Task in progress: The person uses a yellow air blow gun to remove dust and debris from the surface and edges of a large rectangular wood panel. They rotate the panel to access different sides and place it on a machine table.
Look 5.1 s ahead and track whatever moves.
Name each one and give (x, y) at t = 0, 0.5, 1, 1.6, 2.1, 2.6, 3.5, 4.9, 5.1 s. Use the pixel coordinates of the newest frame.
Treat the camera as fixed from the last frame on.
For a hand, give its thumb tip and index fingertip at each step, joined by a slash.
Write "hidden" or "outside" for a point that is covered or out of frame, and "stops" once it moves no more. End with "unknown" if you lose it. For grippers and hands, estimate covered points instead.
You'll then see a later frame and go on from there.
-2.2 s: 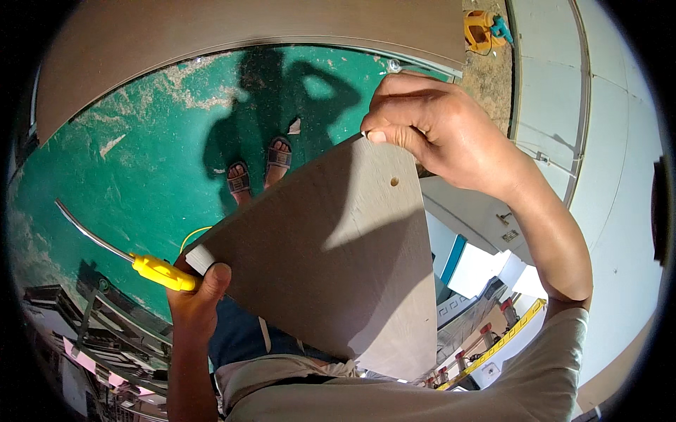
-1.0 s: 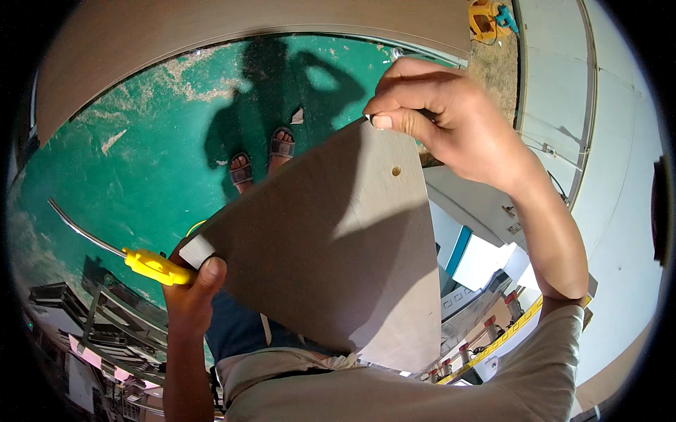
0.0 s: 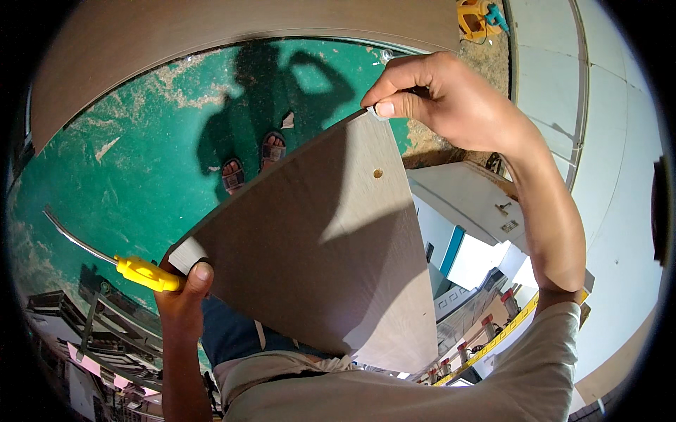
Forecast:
small metal scraper blade: (375, 112) (384, 88) (395, 102) (376, 109) (394, 91) (394, 120) (374, 111) (366, 113) (368, 105)
right hand: (376, 111)/(369, 103) (389, 90)/(385, 89) (401, 105)/(400, 96) (376, 113)/(386, 114) (394, 95)/(393, 97) (401, 112)/(405, 112) (378, 115)/(377, 105) (372, 113)/(368, 104) (374, 107)/(373, 101)

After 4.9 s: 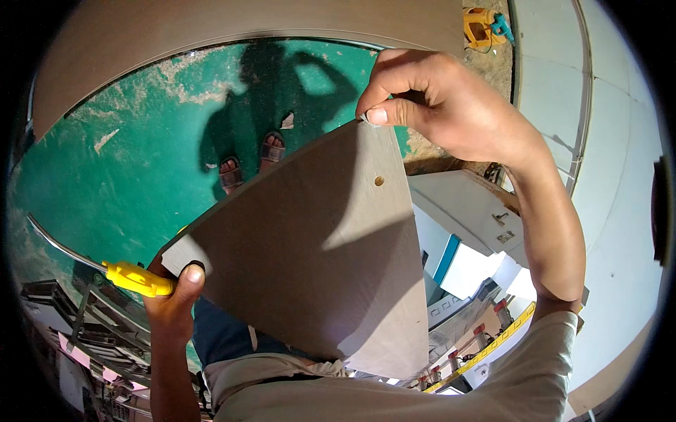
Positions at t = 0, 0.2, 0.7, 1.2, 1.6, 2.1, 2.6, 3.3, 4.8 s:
long gray-brown wood panel: (327, 257) (327, 260) (328, 261) (327, 258) (330, 259) (339, 299) (341, 306) (337, 207) (337, 207)
yellow air blow gun: (137, 280) (139, 277) (138, 277) (138, 275) (135, 281) (142, 260) (157, 221) (160, 275) (380, 383)
small metal scraper blade: (365, 118) (367, 110) (374, 112) (373, 105) (393, 159) (408, 208) (416, 241) (338, 375) hidden
left hand: (192, 268)/(181, 243) (195, 268)/(184, 243) (194, 271)/(184, 248) (193, 269)/(184, 246) (193, 273)/(181, 244) (198, 255)/(191, 247) (209, 231)/(197, 234) (196, 276)/(193, 269) (381, 385)/(377, 380)
right hand: (371, 119)/(367, 109) (373, 113)/(373, 107) (384, 119)/(382, 108) (375, 112)/(373, 107) (413, 120)/(411, 113) (328, 185)/(314, 167) (415, 254)/(417, 247) (337, 379)/(339, 379) (487, 376)/(490, 379)

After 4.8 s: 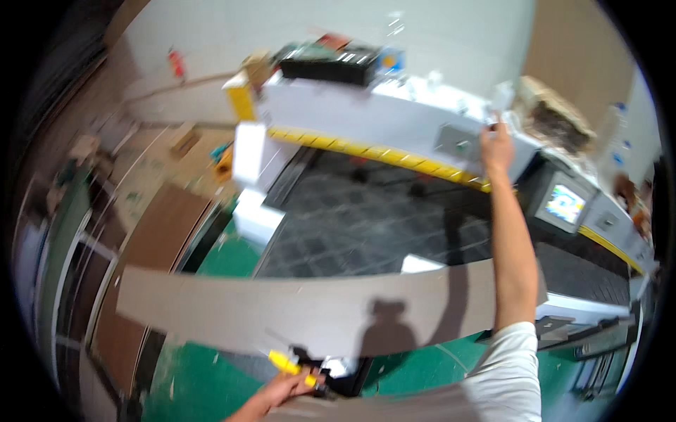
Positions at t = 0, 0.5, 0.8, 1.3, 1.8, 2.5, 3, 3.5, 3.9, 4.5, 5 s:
long gray-brown wood panel: (338, 314) (338, 314) (303, 311) (298, 321) (297, 315) (326, 318) (330, 314) (326, 309) (306, 328) (361, 298) (351, 283)
yellow air blow gun: (285, 364) (313, 361) (304, 371) (270, 379) (282, 387) (438, 389) (416, 354) (434, 340) (425, 361) (324, 376) (459, 403)
left hand: (305, 369)/(316, 370) (310, 370)/(306, 380) (241, 361)/(228, 337) (220, 349)/(225, 327) (257, 355)/(252, 332) (200, 340)/(198, 318) (217, 339)/(226, 324) (217, 340)/(226, 324) (185, 339)/(200, 325) (265, 304)/(263, 282) (279, 281)/(278, 252)
right hand: (482, 129)/(489, 116) (328, 373)/(317, 369) (311, 382)/(307, 375) (269, 393)/(280, 383) (282, 401)/(292, 390) (417, 404)/(434, 390) (400, 367)/(404, 357) (419, 341)/(418, 344) (409, 360)/(408, 364) (315, 391)/(318, 390) (442, 401)/(440, 402)

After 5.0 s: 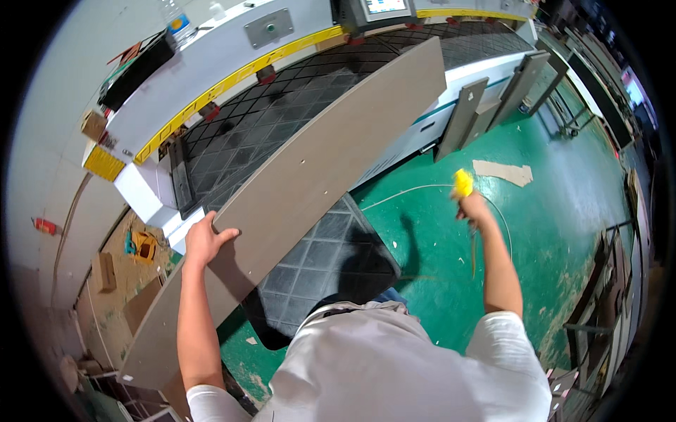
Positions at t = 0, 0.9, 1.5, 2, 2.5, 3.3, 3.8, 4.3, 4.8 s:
long gray-brown wood panel: (290, 195) (233, 250) (298, 201) (331, 244) (319, 266) (310, 278) (312, 256) (332, 240) (306, 259)
yellow air blow gun: (463, 184) (331, 282) (366, 223) (419, 183) (398, 172) (430, 216) (388, 142) (368, 144) (345, 101)
left hand: (234, 235)/(214, 219) (246, 215)/(227, 197) (242, 256)/(224, 242) (235, 368)/(234, 341) (294, 378)/(277, 359) (298, 409)/(276, 413) (283, 405)/(288, 397) outside/(346, 414) (366, 419)/(368, 411)
right hand: (450, 195)/(450, 199) (334, 295)/(340, 287) (374, 223)/(363, 216) (400, 186)/(403, 190) (391, 187)/(386, 186) (429, 236)/(433, 237) (388, 154)/(394, 163) (370, 156)/(378, 163) (357, 110)/(343, 111)

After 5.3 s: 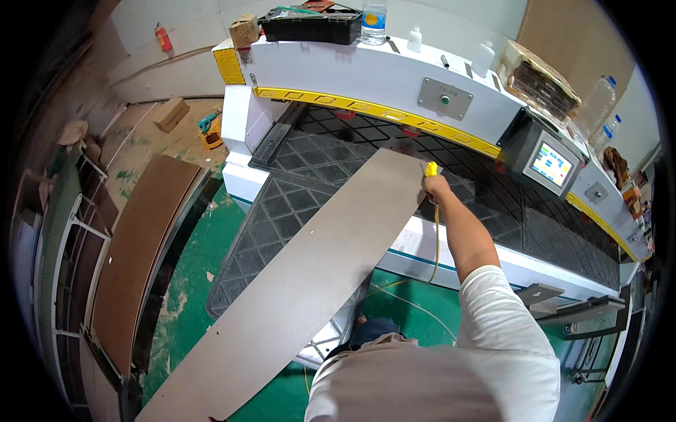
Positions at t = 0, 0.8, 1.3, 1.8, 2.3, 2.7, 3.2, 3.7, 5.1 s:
long gray-brown wood panel: (301, 280) (284, 323) (291, 296) (298, 280) (290, 274) (282, 270) (277, 269) (279, 267) (287, 266)
yellow air blow gun: (431, 170) (275, 313) (306, 226) (305, 217) (304, 209) (296, 207) (291, 205) stops
left hand: (204, 415)/(209, 410) outside outside (213, 402)/(213, 400) (206, 380)/(203, 381) (206, 381)/(202, 383) (205, 382)/(202, 385) (206, 385)/(202, 390) (309, 293)/(276, 256)
right hand: (427, 182)/(426, 187) (290, 321)/(289, 317) (314, 236)/(312, 218) unknown

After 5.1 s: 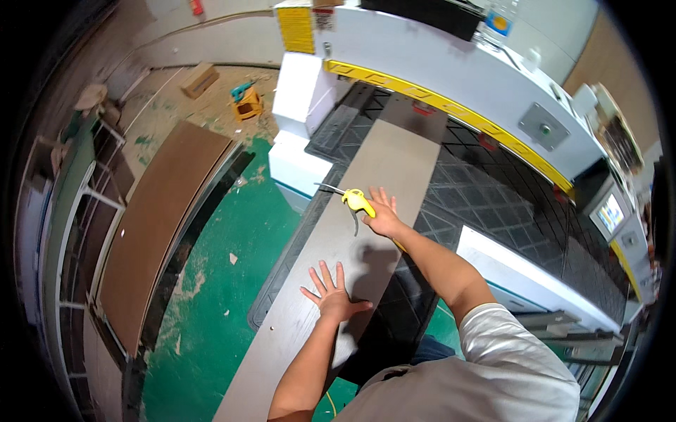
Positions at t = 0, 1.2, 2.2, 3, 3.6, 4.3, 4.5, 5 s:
long gray-brown wood panel: (338, 269) (336, 261) (302, 333) outside (258, 420) stops
yellow air blow gun: (357, 202) (468, 179) (372, 252) outside (278, 418) (321, 403) (313, 408) (305, 412)
left hand: (371, 308)/(335, 264) (366, 304)/(327, 261) (334, 325)/(304, 313) outside outside outside outside outside
right hand: (364, 218)/(364, 199) (457, 197)/(463, 177) (381, 266)/(374, 252) outside outside/(287, 417) (331, 414)/(328, 402) (325, 419)/(321, 408) outside/(315, 413)

